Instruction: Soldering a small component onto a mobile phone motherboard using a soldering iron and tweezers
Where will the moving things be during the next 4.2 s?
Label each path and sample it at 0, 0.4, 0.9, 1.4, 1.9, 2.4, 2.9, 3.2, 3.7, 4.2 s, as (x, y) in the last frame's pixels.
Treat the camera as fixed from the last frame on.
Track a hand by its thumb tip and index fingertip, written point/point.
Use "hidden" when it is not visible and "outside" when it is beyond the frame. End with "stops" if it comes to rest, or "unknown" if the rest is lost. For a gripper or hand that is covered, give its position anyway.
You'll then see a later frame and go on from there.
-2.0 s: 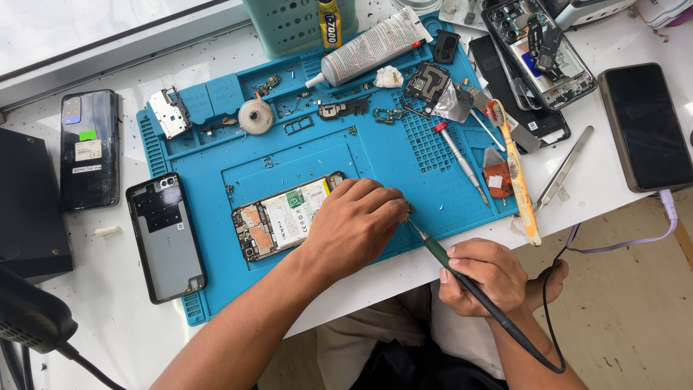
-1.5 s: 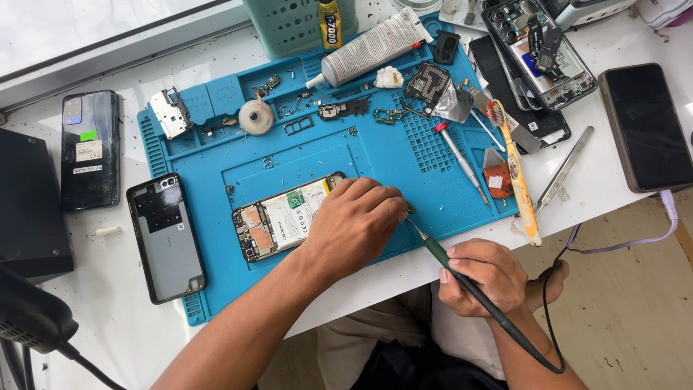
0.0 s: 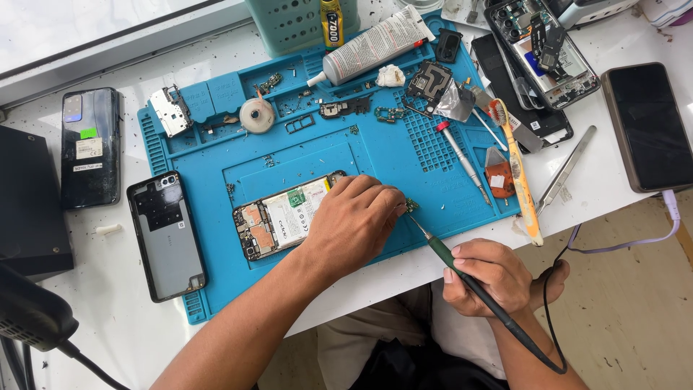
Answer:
left hand: (399, 208)/(399, 203) (400, 208)/(399, 203) (401, 207)/(398, 203) (401, 207)/(398, 205) (389, 199)/(390, 197) (227, 144)/(222, 148) (221, 153)/(218, 151) (306, 152)/(308, 143) (395, 205)/(392, 199) (400, 204)/(394, 205)

